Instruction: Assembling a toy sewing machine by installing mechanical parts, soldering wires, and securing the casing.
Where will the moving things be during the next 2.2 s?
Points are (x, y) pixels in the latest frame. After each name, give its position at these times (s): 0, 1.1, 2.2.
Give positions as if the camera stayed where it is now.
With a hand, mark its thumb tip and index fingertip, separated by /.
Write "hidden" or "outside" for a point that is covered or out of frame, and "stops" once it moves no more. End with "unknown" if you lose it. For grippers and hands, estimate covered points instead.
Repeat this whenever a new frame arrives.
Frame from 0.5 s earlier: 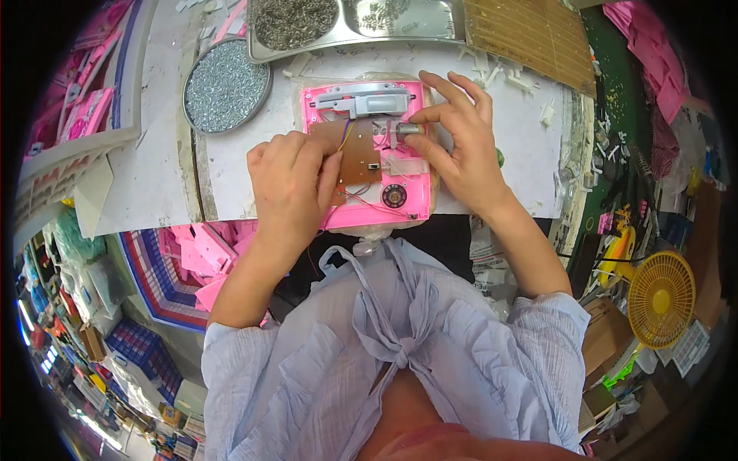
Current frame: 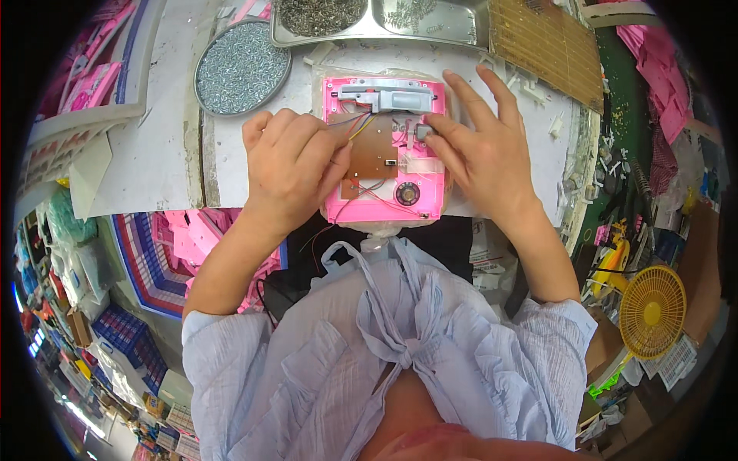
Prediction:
left hand: (340, 144)/(341, 141) (394, 121)/(399, 119) (410, 140)/(404, 129)
right hand: (437, 137)/(440, 121) (440, 143)/(438, 127) (645, 210)/(640, 211)

